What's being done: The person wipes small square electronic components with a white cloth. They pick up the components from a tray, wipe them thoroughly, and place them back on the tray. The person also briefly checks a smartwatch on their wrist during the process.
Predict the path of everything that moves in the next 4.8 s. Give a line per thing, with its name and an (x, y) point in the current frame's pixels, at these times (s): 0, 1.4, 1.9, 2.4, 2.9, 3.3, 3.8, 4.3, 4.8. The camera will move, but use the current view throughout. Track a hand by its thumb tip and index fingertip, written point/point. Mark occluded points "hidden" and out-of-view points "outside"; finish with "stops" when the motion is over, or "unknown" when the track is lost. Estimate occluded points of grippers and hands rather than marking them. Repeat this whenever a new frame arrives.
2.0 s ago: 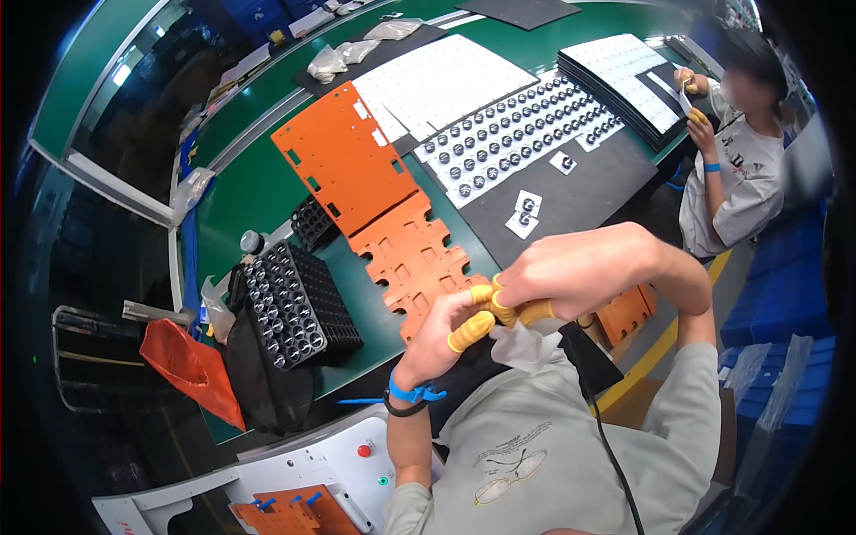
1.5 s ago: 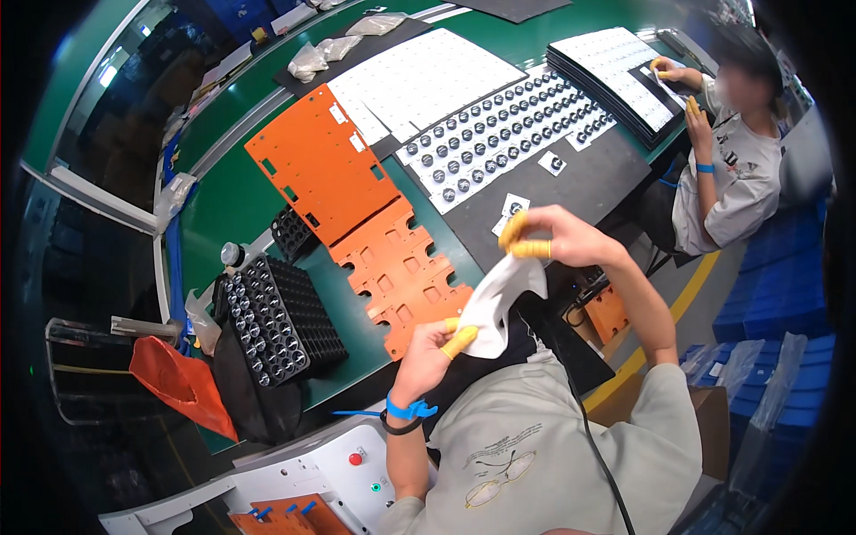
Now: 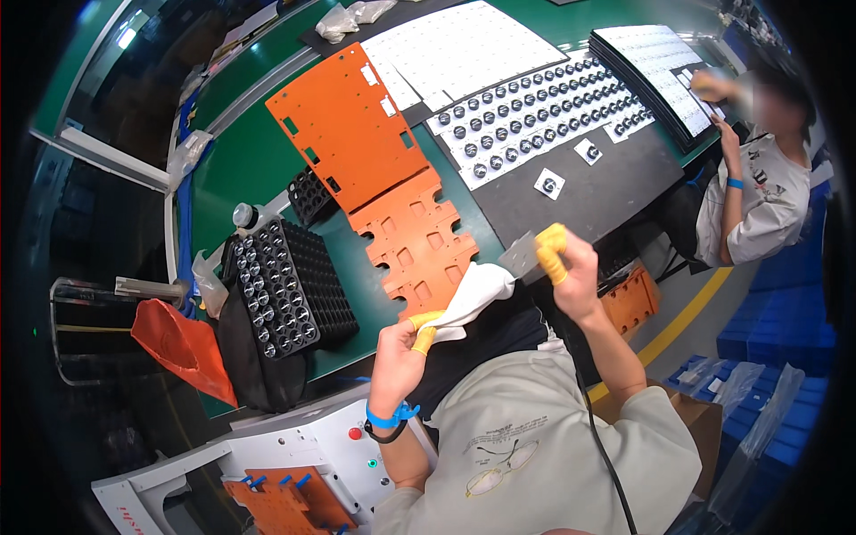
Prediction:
white wiping cloth: (473, 294) (437, 312) (449, 307) (440, 318) (453, 295) (452, 302) (453, 295) (473, 289) (461, 307)
square white module with black lens: (520, 255) (456, 318) (460, 320) (459, 324) (456, 326) (457, 317) (463, 320) (467, 312) (533, 256)
left hand: (433, 327)/(444, 313) (426, 343)/(428, 310) (433, 347)/(438, 316) (427, 346)/(434, 313) (427, 339)/(436, 308) (430, 340)/(438, 308) (429, 331)/(437, 300) (445, 325)/(458, 297) (433, 330)/(441, 294)
right hand: (535, 252)/(540, 253) (470, 313)/(479, 312) (476, 314)/(485, 315) (475, 317)/(485, 318) (470, 316)/(484, 318) (472, 314)/(490, 315) (480, 314)/(492, 312) (483, 306)/(501, 304) (548, 255)/(545, 260)

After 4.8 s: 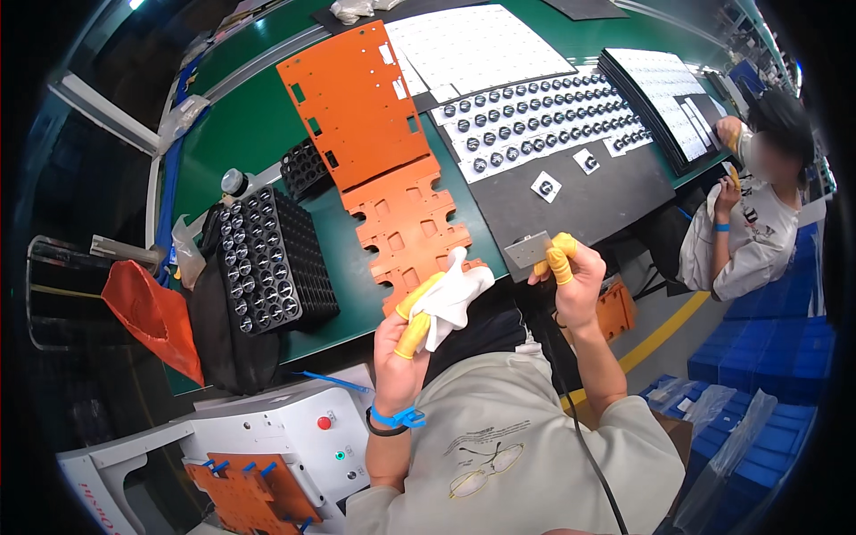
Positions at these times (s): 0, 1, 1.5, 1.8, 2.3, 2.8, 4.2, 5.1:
white wiping cloth: (451, 297) (460, 309) (462, 314) (461, 311) (458, 315) (465, 304) (458, 286) (464, 285)
square white module with black lens: (528, 251) (515, 321) (516, 320) (518, 326) (584, 189) (622, 180) (609, 144) (609, 144)
left hand: (421, 318)/(431, 283) (426, 326)/(438, 292) (430, 336)/(445, 299) (431, 331)/(440, 296) (419, 331)/(430, 298) (423, 316)/(432, 287) (417, 295)/(427, 268) (425, 292)/(435, 267)
right hand: (544, 252)/(539, 257) (536, 337)/(535, 318) (536, 336)/(533, 314) (540, 344)/(533, 316) (598, 209)/(600, 201) (627, 193)/(633, 181) (620, 158)/(627, 157) (572, 173)/(584, 159)

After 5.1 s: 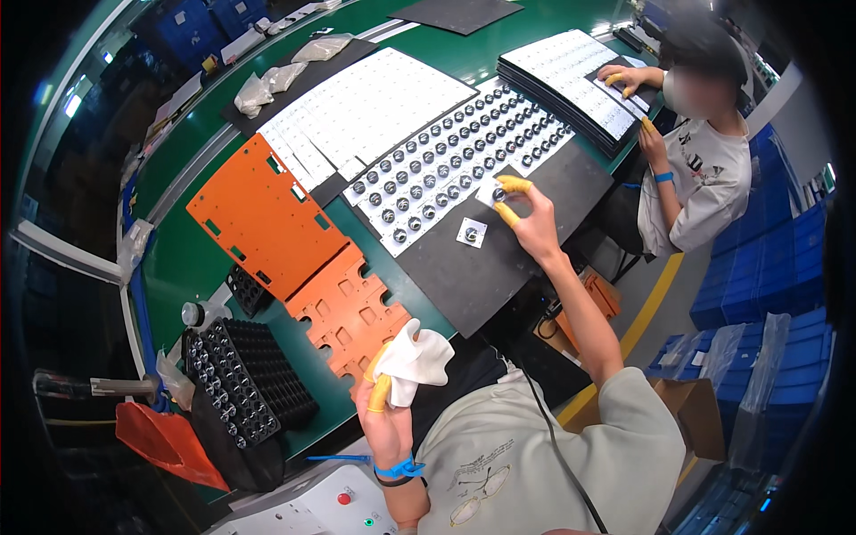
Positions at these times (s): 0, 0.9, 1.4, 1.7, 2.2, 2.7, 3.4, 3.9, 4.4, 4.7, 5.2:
white wiping cloth: (415, 360) (412, 354) (400, 371) (395, 376) (397, 375) (405, 373) (407, 373) (387, 377) (379, 377) (372, 375) (379, 382)
square white module with black lens: (492, 193) (403, 340) (391, 356) (400, 365) (397, 369) (401, 367) (397, 359) (381, 370) (377, 365) (378, 362) (374, 372)
left hand: (379, 378)/(383, 351) (390, 357)/(392, 332) (380, 366)/(387, 344) (375, 370)/(383, 346) (379, 369)/(388, 347) (389, 369)/(392, 347) (389, 371)/(389, 346) (371, 373)/(374, 347) (369, 378)/(366, 349) (366, 380)/(359, 351) (368, 384)/(361, 355)
right hand: (496, 208)/(504, 189) (427, 344)/(397, 318) (423, 363)/(396, 350) (427, 365)/(387, 353) (420, 367)/(385, 356) (421, 371)/(387, 349) (414, 360)/(379, 336) (398, 370)/(365, 349) (391, 370)/(362, 344) (392, 372)/(364, 343) (390, 373)/(358, 350)

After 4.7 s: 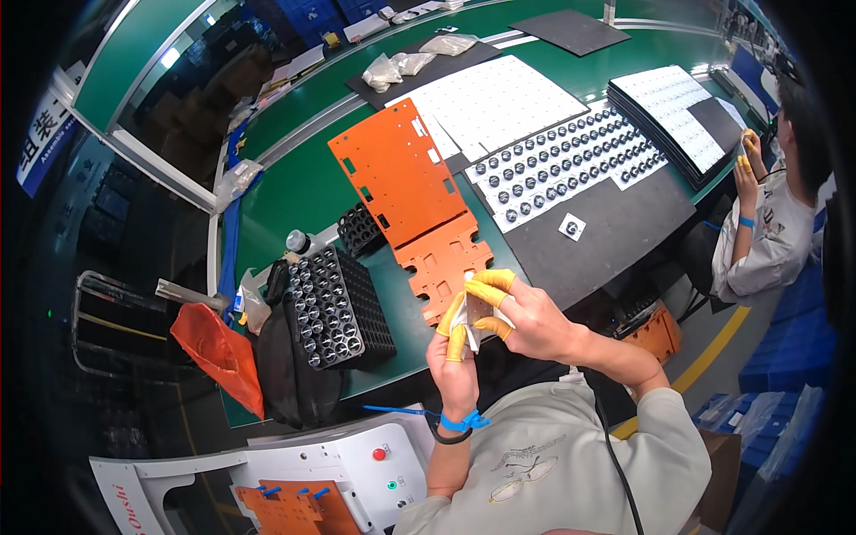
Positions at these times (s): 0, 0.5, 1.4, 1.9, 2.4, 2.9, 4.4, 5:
white wiping cloth: (464, 324) (468, 332) (472, 312) (471, 307) (475, 317) (437, 325) (456, 329) (464, 329)
square white module with black lens: (479, 306) (475, 313) (496, 304) (503, 302) (497, 307) (513, 297) (520, 314) (535, 306)
left hand: (459, 326)/(458, 300) (459, 330)/(459, 304) (467, 334)/(462, 307) (470, 332)/(462, 301) (473, 335)/(462, 306) (418, 344)/(405, 314) (434, 351)/(423, 318) (439, 348)/(435, 318)
right hand: (485, 322)/(472, 286) (484, 322)/(467, 289) (500, 322)/(488, 280) (499, 321)/(494, 279) (495, 325)/(492, 282) (530, 276)/(496, 289) (534, 286)/(492, 309) (552, 292)/(508, 300)

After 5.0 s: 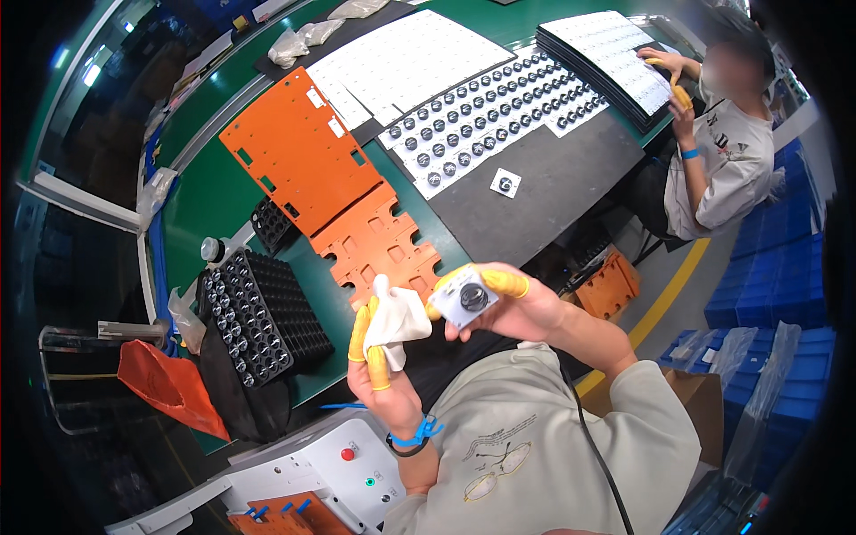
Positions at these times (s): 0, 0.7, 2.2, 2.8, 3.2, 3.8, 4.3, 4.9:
white wiping cloth: (396, 320) (398, 320) (410, 307) (430, 306) (433, 299) (438, 304) (420, 294) (413, 278)
square white module with black lens: (465, 297) (554, 162) (554, 128) stops
square white module with black lens: (506, 183) (506, 183) (507, 175) (496, 189) (500, 205) (453, 277) (427, 278) (431, 298)
left hand: (372, 346)/(362, 311) (372, 336)/(363, 302) (386, 307)/(384, 280) (412, 302)/(410, 278) (408, 306)/(411, 286) (420, 306)/(430, 286) (408, 302)/(410, 278) (405, 312)/(401, 282)
right hand: (490, 269)/(439, 282) (552, 161)/(561, 145) (509, 196)/(511, 176) (491, 221)/(488, 185) (492, 242)/(480, 217) (482, 279)/(455, 263) (453, 296)/(428, 263) (443, 316)/(422, 276)

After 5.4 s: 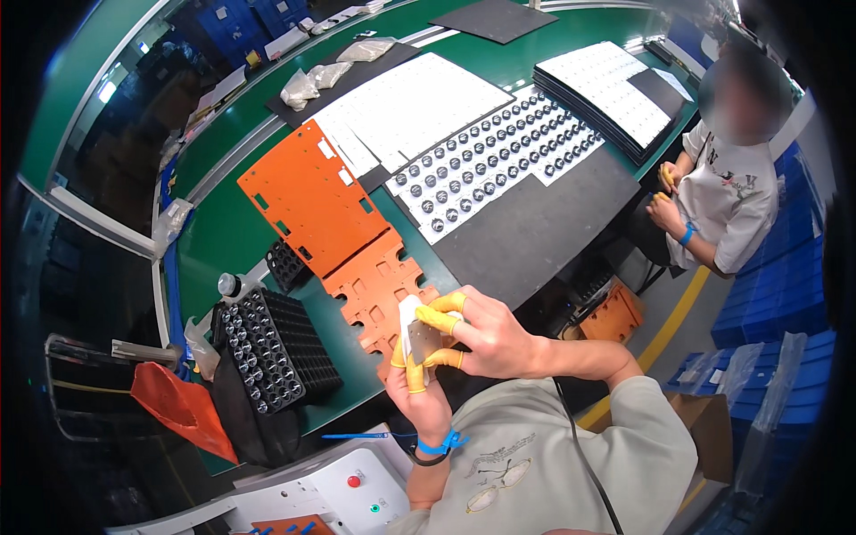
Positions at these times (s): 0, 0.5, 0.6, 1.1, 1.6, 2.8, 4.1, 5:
white wiping cloth: (409, 325) (414, 330) (413, 336) (409, 331) (408, 319) (422, 315) (412, 340) (377, 360)
square white module with black lens: (425, 341) (427, 339) (430, 332) (425, 329) (430, 326) (437, 326) (429, 339) (443, 327)
left hand: (410, 357)/(409, 333) (405, 353)/(410, 329) (407, 353)/(409, 328) (406, 347)/(407, 324) (410, 342)/(408, 320) (423, 339)/(424, 314) (409, 366)/(408, 338) (354, 385)/(351, 361)
right hand: (434, 359)/(427, 314) (435, 357)/(430, 316) (437, 353)/(433, 308) (434, 350)/(430, 309) (437, 342)/(430, 300) (447, 343)/(436, 301) (429, 366)/(432, 322) (463, 291)/(414, 315)

